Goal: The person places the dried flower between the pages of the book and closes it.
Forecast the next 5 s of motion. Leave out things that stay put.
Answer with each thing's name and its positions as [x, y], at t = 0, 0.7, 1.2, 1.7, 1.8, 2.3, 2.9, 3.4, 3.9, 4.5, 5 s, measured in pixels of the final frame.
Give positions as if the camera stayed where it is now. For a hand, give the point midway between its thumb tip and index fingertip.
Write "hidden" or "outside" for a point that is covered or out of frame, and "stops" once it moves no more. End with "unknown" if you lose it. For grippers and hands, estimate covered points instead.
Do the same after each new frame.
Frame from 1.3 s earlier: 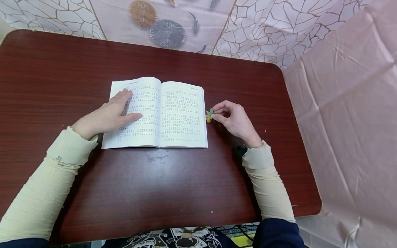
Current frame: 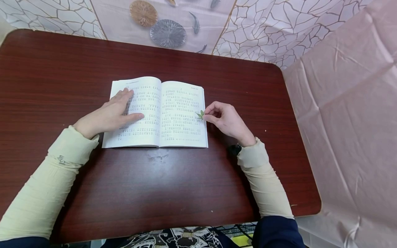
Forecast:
right hand: [208, 117] [205, 118] [203, 118] [203, 119] [203, 118] [202, 119] [209, 115] [217, 115] [221, 115] stops

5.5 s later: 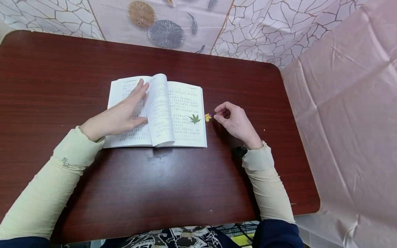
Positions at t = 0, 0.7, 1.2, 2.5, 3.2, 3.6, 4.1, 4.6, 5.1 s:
thin dried sprig with purple buds: hidden hidden hidden [220, 104] [217, 104] [211, 106] [209, 106] [208, 108] [204, 107]
left hand: [151, 101] [151, 95] [146, 100] [143, 103] unknown
right hand: [219, 115] [220, 115] [222, 113] [226, 103] [223, 102] [217, 105] [213, 111] [211, 114] [208, 113]

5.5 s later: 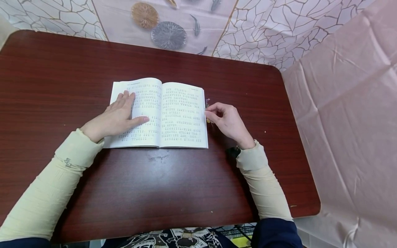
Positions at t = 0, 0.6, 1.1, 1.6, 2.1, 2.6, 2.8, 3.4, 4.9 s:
thin dried sprig with purple buds: [207, 105] [204, 106] [203, 107] [201, 108] [199, 108] [198, 110] [198, 110] [197, 113] [197, 116]

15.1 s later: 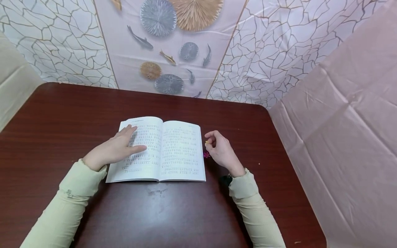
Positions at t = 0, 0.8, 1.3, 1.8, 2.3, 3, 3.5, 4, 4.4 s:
small yellow dried flower: [207, 143] [203, 146] [202, 146] [199, 148] [198, 148] [196, 148] [195, 148] [193, 148] [192, 149]
right hand: [210, 140] [206, 142] [206, 143] [202, 145] [201, 144] [201, 143] [200, 143] [198, 144] [197, 144]

